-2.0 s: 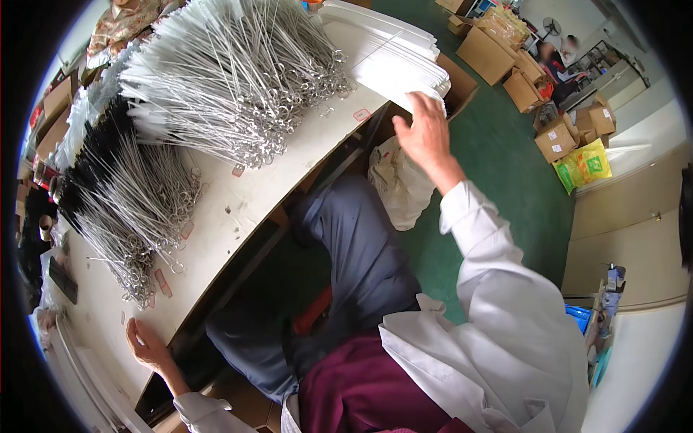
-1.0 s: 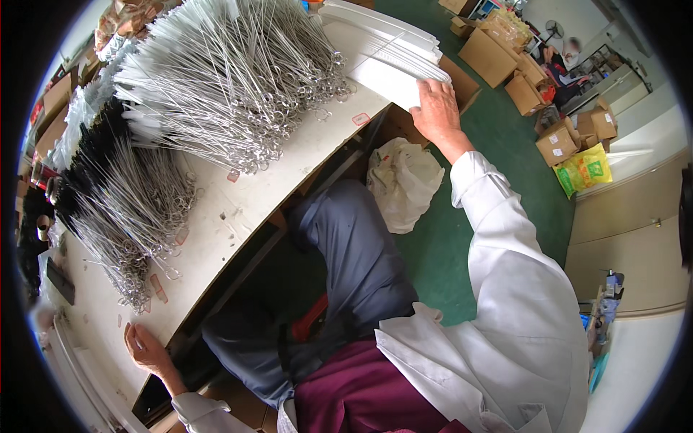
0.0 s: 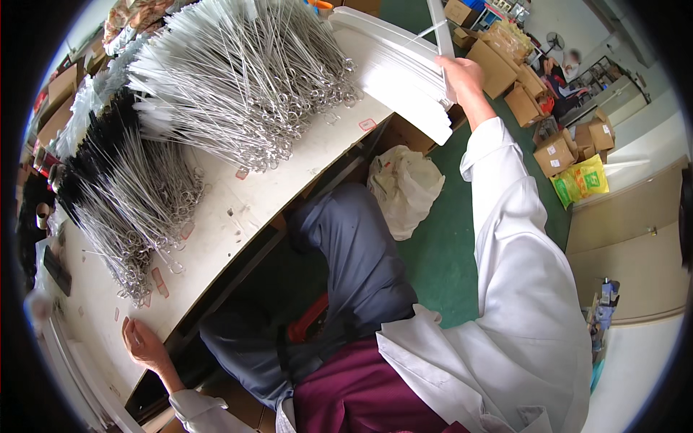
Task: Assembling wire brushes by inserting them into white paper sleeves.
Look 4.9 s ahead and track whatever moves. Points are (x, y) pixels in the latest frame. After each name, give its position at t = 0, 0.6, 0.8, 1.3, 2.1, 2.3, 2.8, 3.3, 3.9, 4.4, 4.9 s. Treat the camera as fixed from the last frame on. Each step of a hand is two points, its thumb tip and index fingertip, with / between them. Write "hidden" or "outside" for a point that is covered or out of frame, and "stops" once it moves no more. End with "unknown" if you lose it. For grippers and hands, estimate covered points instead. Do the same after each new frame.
white paper sleeve box: (439, 24) (239, 76) (208, 268) (214, 311) (201, 330) (202, 333) (199, 333) (212, 330) (210, 316) (187, 280) (193, 283)
left hand: (134, 323)/(130, 320) (160, 341)/(147, 333) (228, 323)/(197, 296) (238, 309)/(210, 269) (233, 311)/(208, 278) (235, 311)/(210, 280) (232, 313)/(211, 286) (243, 309)/(221, 282) (235, 319)/(205, 290) (197, 295)/(170, 274) (207, 292)/(178, 275)
right hand: (434, 59)/(446, 60) (347, 138)/(349, 82) (294, 252)/(262, 217) (257, 283)/(233, 260) (249, 282)/(251, 265) (245, 282)/(249, 276) (243, 275)/(247, 285) (256, 301)/(223, 276) (247, 296)/(218, 272) (230, 254)/(200, 237) (234, 265)/(208, 241)

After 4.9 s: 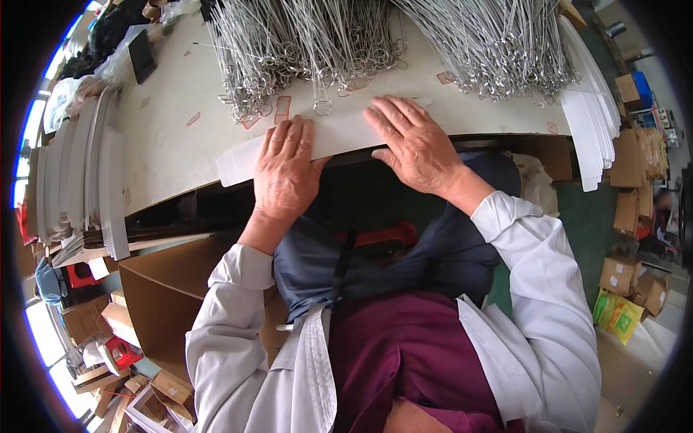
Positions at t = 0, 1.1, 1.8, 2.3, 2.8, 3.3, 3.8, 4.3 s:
white paper sleeve box: (323, 136) (313, 199) (332, 217) (343, 226) (348, 231) (346, 235) (352, 234) (355, 235)
left hand: (324, 154)/(308, 119) (306, 223)/(294, 183) (353, 230)/(327, 205) (370, 231)/(349, 187) (370, 230)/(354, 205) (369, 230)/(345, 204) (375, 232)/(348, 205) (373, 239)/(353, 219)
right hand: (376, 148)/(369, 110) (391, 168)/(378, 146) (373, 202)/(375, 181) (365, 210)/(363, 214) (359, 222)/(363, 217) (363, 221)/(361, 205) (361, 218)/(361, 212) (367, 210)/(370, 218)

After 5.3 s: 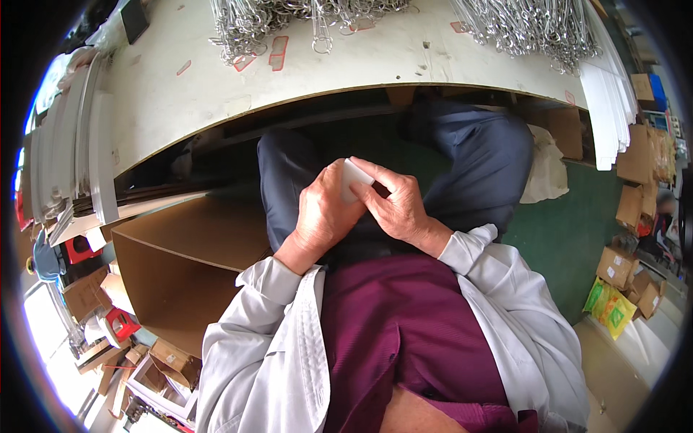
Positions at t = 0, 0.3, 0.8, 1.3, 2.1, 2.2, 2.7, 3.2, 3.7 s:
white paper sleeve box: (349, 186) (340, 184) (147, 131) (146, 118) stops
left hand: (363, 189)/(344, 159) (353, 200)/(331, 163) (161, 102)/(136, 109) (315, 62)/(312, 63) (300, 50)/(302, 52) (283, 45)/(289, 47) outside/(225, 2) unknown
right hand: (354, 185)/(353, 159) (368, 154)/(364, 140) (337, 59)/(345, 49) (324, 54)/(320, 56) (323, 12)/(324, 4) (328, 10)/(327, 4) outside outside/(330, 0) outside

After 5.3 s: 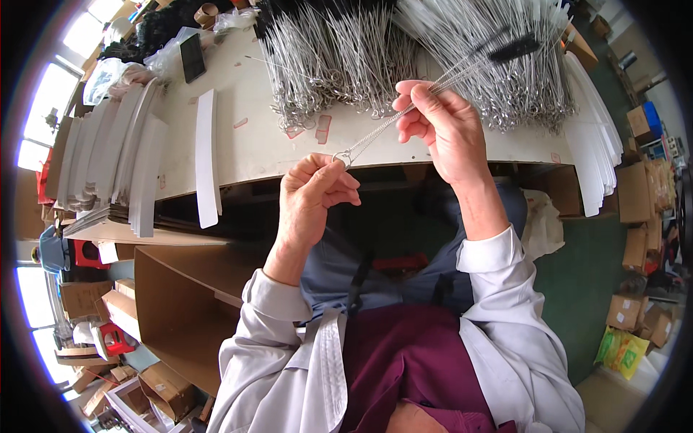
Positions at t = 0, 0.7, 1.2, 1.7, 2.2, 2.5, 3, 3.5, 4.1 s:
bunch of black-bristled wire brushes: (433, 89) (422, 98) (415, 111) (407, 115) (406, 115) (408, 117) (417, 120) (437, 101) (557, 114)
left hand: (333, 159)/(339, 166) (358, 185)/(367, 185) (379, 192)/(390, 195) (379, 183)/(383, 179) (375, 184)/(378, 179) (376, 188)/(378, 180) (380, 198)/(383, 183) (396, 213)/(403, 196) (451, 118)/(450, 111)
right hand: (423, 89)/(401, 85) (409, 103)/(399, 108) (404, 116)/(396, 122) (379, 165)/(377, 157) (384, 160)/(385, 158) (390, 152)/(387, 150) (406, 137)/(396, 136) (432, 126)/(407, 114) (549, 126)/(532, 119)

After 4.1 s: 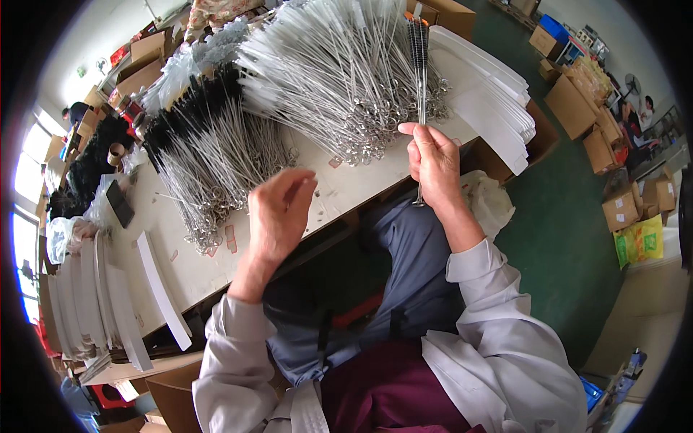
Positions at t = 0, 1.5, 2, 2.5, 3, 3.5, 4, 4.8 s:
bunch of black-bristled wire brushes: (421, 108) (370, 59) (354, 72) (258, 196) (278, 226) (275, 240) (278, 247) (281, 267)
bunch of white-bristled wire brushes: hidden outside (191, 126) (275, 233) (274, 241) (274, 242) (278, 247) (281, 267)
left hand: (313, 183)/(312, 176) outside (62, 101)/(96, 71) (186, 170)/(194, 181) (205, 200)/(209, 210) (213, 208)/(217, 217) (219, 262)/(211, 253) (159, 288)/(177, 281)
right hand: (418, 125)/(401, 129) (366, 56)/(353, 68) (350, 64)/(338, 79) (283, 209)/(277, 235) (304, 247)/(302, 263) (307, 259)/(299, 262) (315, 264)/(314, 274) (316, 277)/(323, 287)

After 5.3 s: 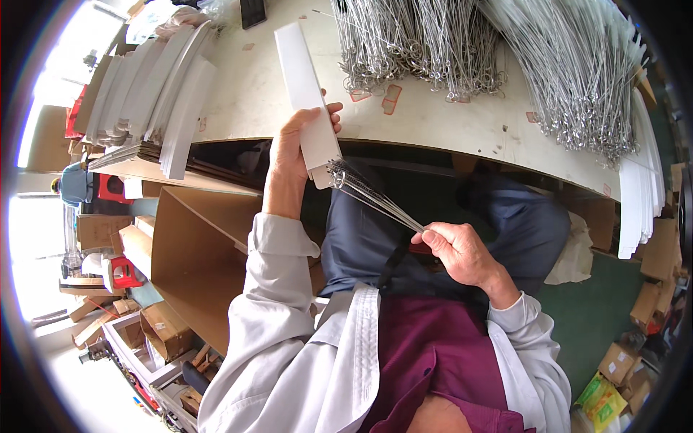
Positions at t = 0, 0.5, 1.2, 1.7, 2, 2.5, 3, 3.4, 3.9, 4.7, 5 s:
white paper sleeve box: (307, 104) (282, 109) (332, 132) (343, 141) (372, 148) (388, 210) (387, 216) (385, 220) (396, 225) (411, 230) (419, 226)
bunch of black-bristled wire brushes: (381, 202) (388, 201) (405, 192) (417, 180) (429, 188) (449, 202) (449, 197) (447, 200) (443, 203) hidden hidden
bunch of white-bristled wire brushes: (381, 202) (388, 201) (405, 192) (417, 180) (429, 188) (449, 202) (449, 197) (447, 200) (443, 203) hidden hidden
left hand: (313, 108)/(323, 94) (298, 104)/(313, 96) (352, 133)/(368, 139) (353, 135)/(376, 139) (394, 169)/(409, 171) (394, 217)/(405, 179) (398, 220)/(400, 184) (396, 224)/(398, 187) (404, 232)/(402, 198) (416, 244)/(412, 202) (418, 242)/(418, 196)
right hand: (423, 233)/(419, 241) (425, 230)/(422, 242) (408, 200)/(409, 214) (427, 182)/(428, 188) (432, 170)/(428, 180) (436, 188)/(438, 180) (460, 188)/(459, 181) (457, 190)/(455, 188) (450, 195)/(447, 192) (439, 219)/(425, 211) (450, 220)/(439, 201)

